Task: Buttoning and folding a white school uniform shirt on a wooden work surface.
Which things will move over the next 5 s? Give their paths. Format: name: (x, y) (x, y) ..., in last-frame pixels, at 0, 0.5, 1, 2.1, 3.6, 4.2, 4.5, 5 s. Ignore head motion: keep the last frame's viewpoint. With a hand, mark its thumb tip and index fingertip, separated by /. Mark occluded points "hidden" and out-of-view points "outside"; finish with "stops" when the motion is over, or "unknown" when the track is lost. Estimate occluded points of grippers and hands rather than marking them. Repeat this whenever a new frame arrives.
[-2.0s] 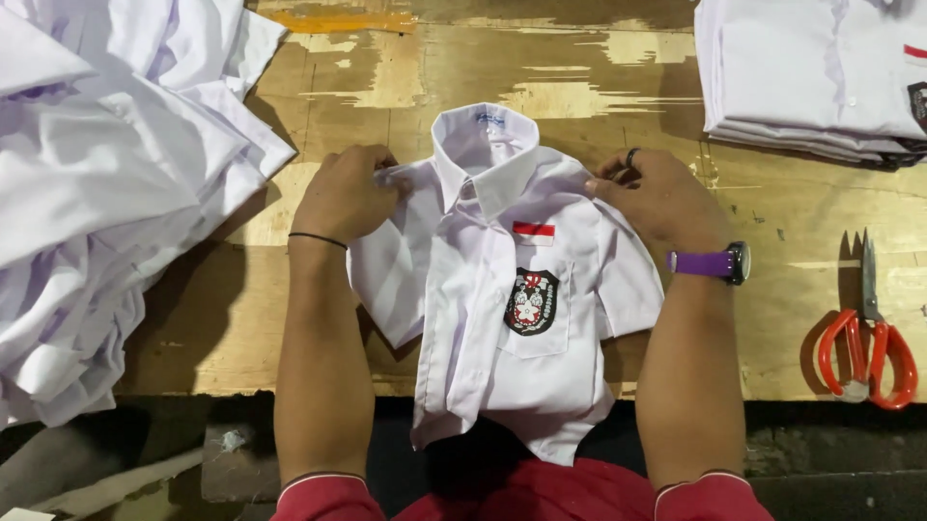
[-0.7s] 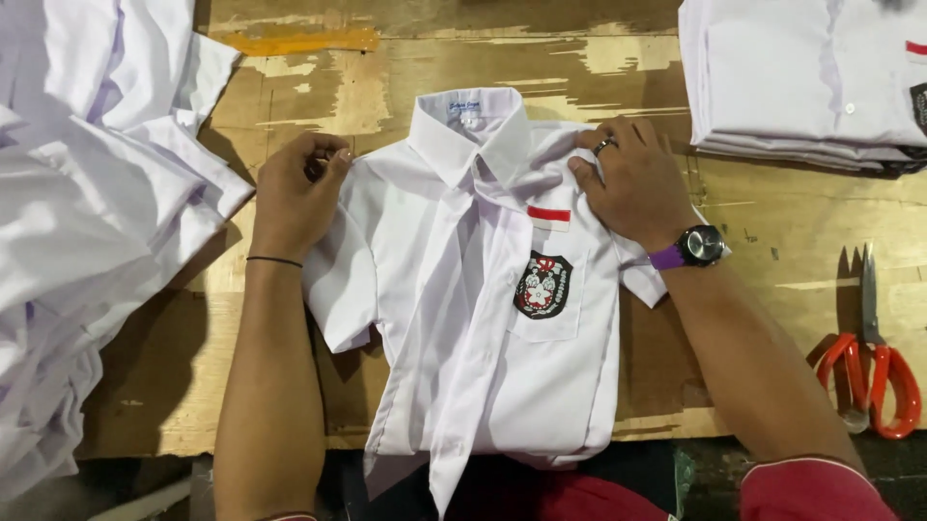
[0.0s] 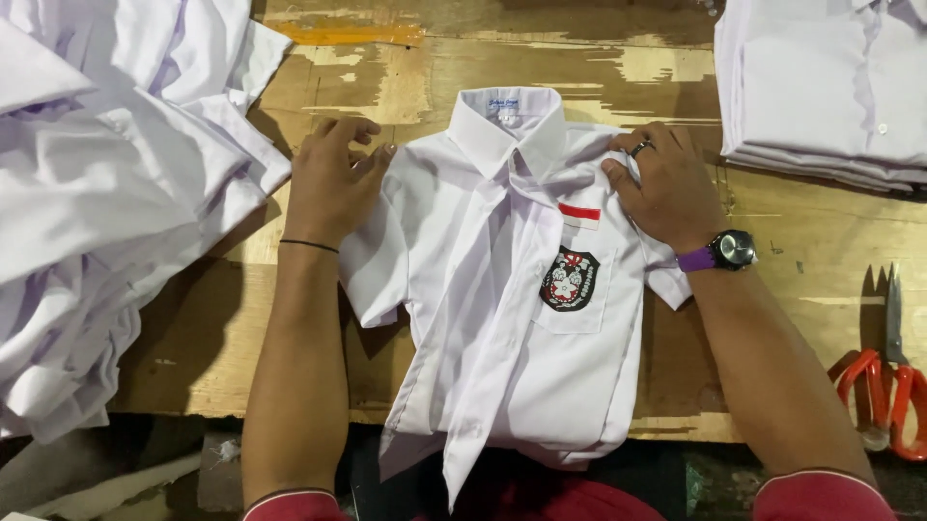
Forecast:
white short-sleeved school uniform shirt: (513, 282) (513, 280) (512, 280) (521, 316) (543, 329) (538, 309) (542, 318) (537, 304)
left hand: (390, 152)/(376, 136) (387, 162)/(377, 154) (371, 162)/(344, 113) outside/(510, 506) outside (316, 285)/(292, 275) (307, 223)/(305, 228) (350, 186)/(320, 150)
right hand: (608, 160)/(616, 146) (607, 161)/(617, 146) (610, 163)/(619, 149) outside/(564, 486) outside (721, 260)/(754, 230) (757, 213)/(773, 215) (740, 167)/(752, 151)

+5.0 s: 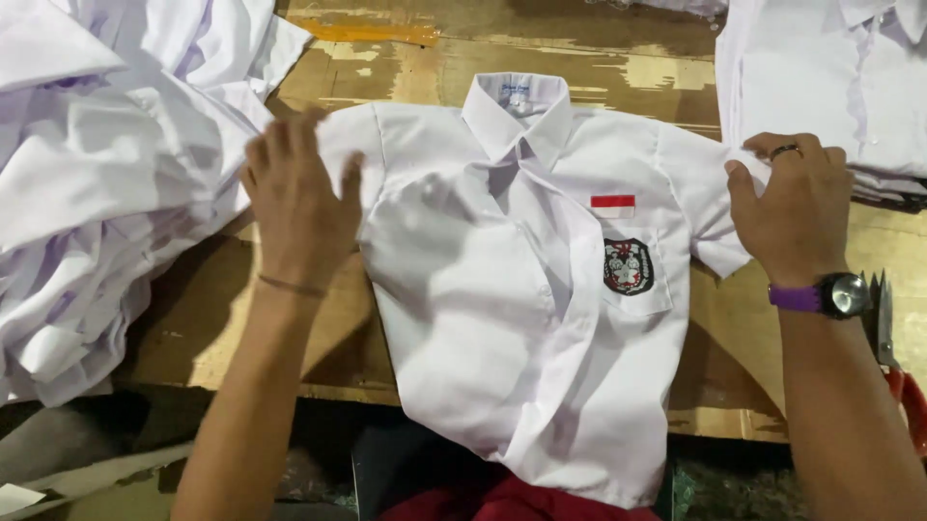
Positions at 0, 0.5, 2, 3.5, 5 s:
left hand: (362, 166)/(336, 129) (589, 406)/(563, 361) (374, 140)/(396, 115) (356, 172)/(369, 170) (517, 477)/(512, 473)
right hand: (736, 167)/(748, 153) (514, 140)/(515, 110) (456, 151)/(446, 158) (645, 129)/(654, 142) (609, 164)/(600, 150)

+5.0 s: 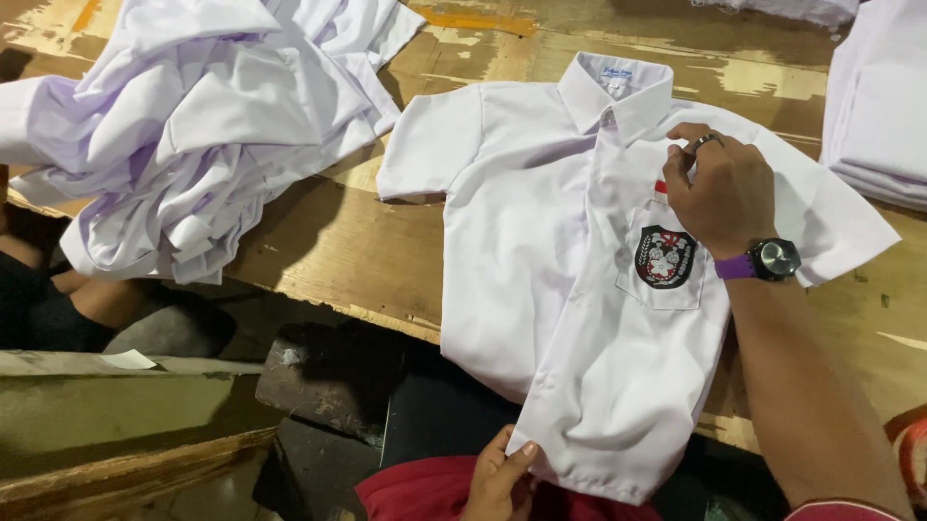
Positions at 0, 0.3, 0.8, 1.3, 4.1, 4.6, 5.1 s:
left hand: (534, 443)/(530, 441) (513, 422)/(525, 407) (464, 440)/(449, 409) (519, 431)/(516, 406) unknown
right hand: (682, 154)/(675, 139) (680, 155)/(675, 143) (683, 157)/(683, 145) (675, 163)/(678, 159) (613, 79)/(622, 88) (616, 89)/(632, 102) (608, 101)/(636, 125)

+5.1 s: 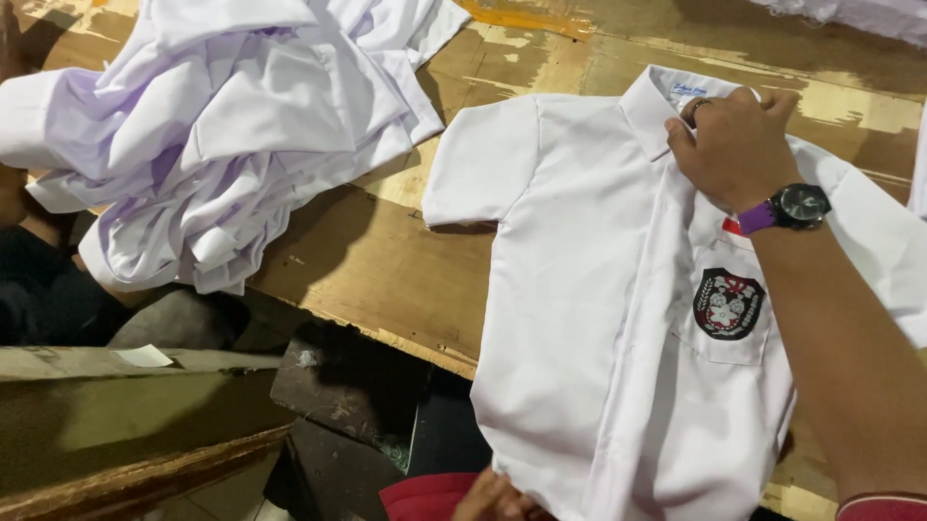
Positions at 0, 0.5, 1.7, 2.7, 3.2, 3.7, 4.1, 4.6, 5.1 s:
white short-sleeved school uniform shirt: (642, 316) (637, 307) (623, 289) stops
left hand: (488, 457)/(505, 428) (424, 429)/(481, 413) (469, 442)/(472, 422) (456, 443)/(449, 420) (482, 462)/(478, 433) (484, 471)/(483, 438) (475, 463)/(488, 432) (481, 447)/(507, 420) (472, 458)/(477, 437)
right hand: (674, 120)/(702, 147) (629, 82)/(660, 100) (652, 59)/(684, 77) (645, 63)/(677, 75) stops

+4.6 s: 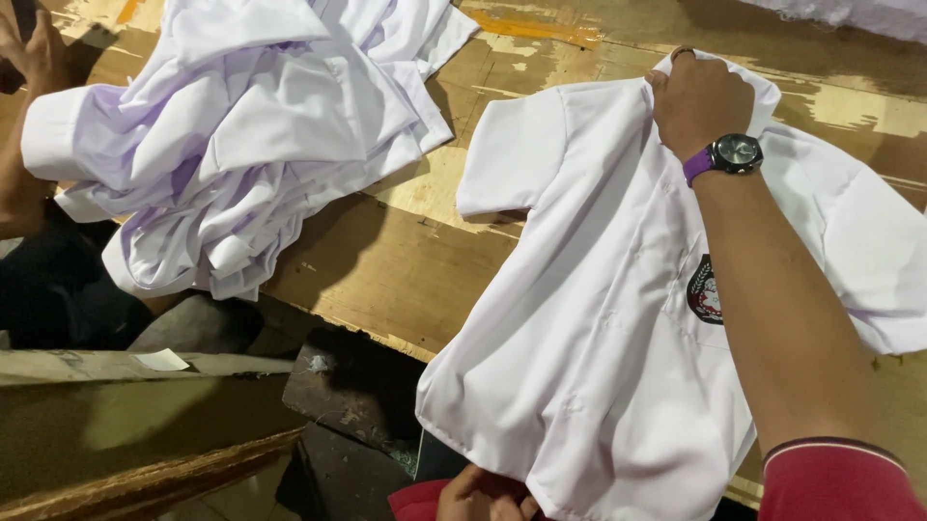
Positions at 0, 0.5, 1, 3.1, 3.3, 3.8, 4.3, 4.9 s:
white short-sleeved school uniform shirt: (629, 297) (628, 296) (627, 295) (615, 290) (617, 287) (640, 284) (641, 277) (635, 282)
left hand: (488, 452)/(514, 425) (479, 463)/(484, 443) (476, 457)/(483, 456) (444, 433)/(467, 380) (435, 187)/(430, 168) (469, 101)/(455, 103) (447, 113)/(456, 76) (542, 142)/(521, 106)
right hand: (655, 73)/(684, 85) (652, 73)/(681, 84) (654, 73)/(682, 84) (915, 295)/outside outside outside outside (738, 212)/(779, 182)

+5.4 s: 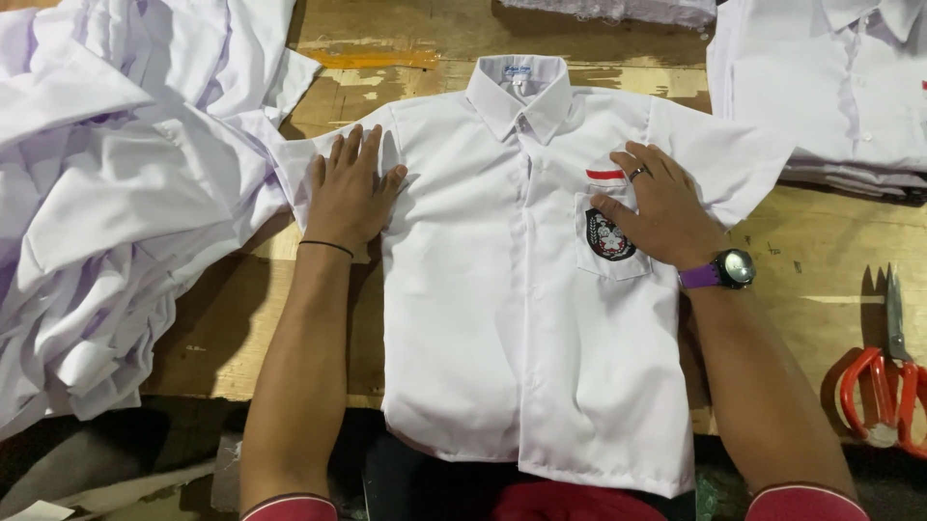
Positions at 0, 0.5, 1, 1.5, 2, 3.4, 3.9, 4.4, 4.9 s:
white short-sleeved school uniform shirt: (527, 272) (531, 275) (537, 282) (537, 284) (536, 282) (532, 282) (529, 276) (532, 276) (540, 287)
left hand: (403, 165)/(378, 129) (516, 356)/(500, 319) (567, 445)/(540, 453) (575, 500)/(571, 489) (543, 466)/(549, 476) (553, 487)/(541, 474) (556, 489)/(559, 500) (553, 479)/(564, 511) (563, 500)/(595, 510)
right hand: (589, 193)/(612, 156) (597, 199)/(617, 159) (601, 200)/(618, 162) (599, 201)/(618, 162) (601, 201)/(618, 162) (514, 122)/(524, 114) (516, 130)/(527, 89) (553, 250)/(554, 211) (559, 252)/(556, 212)

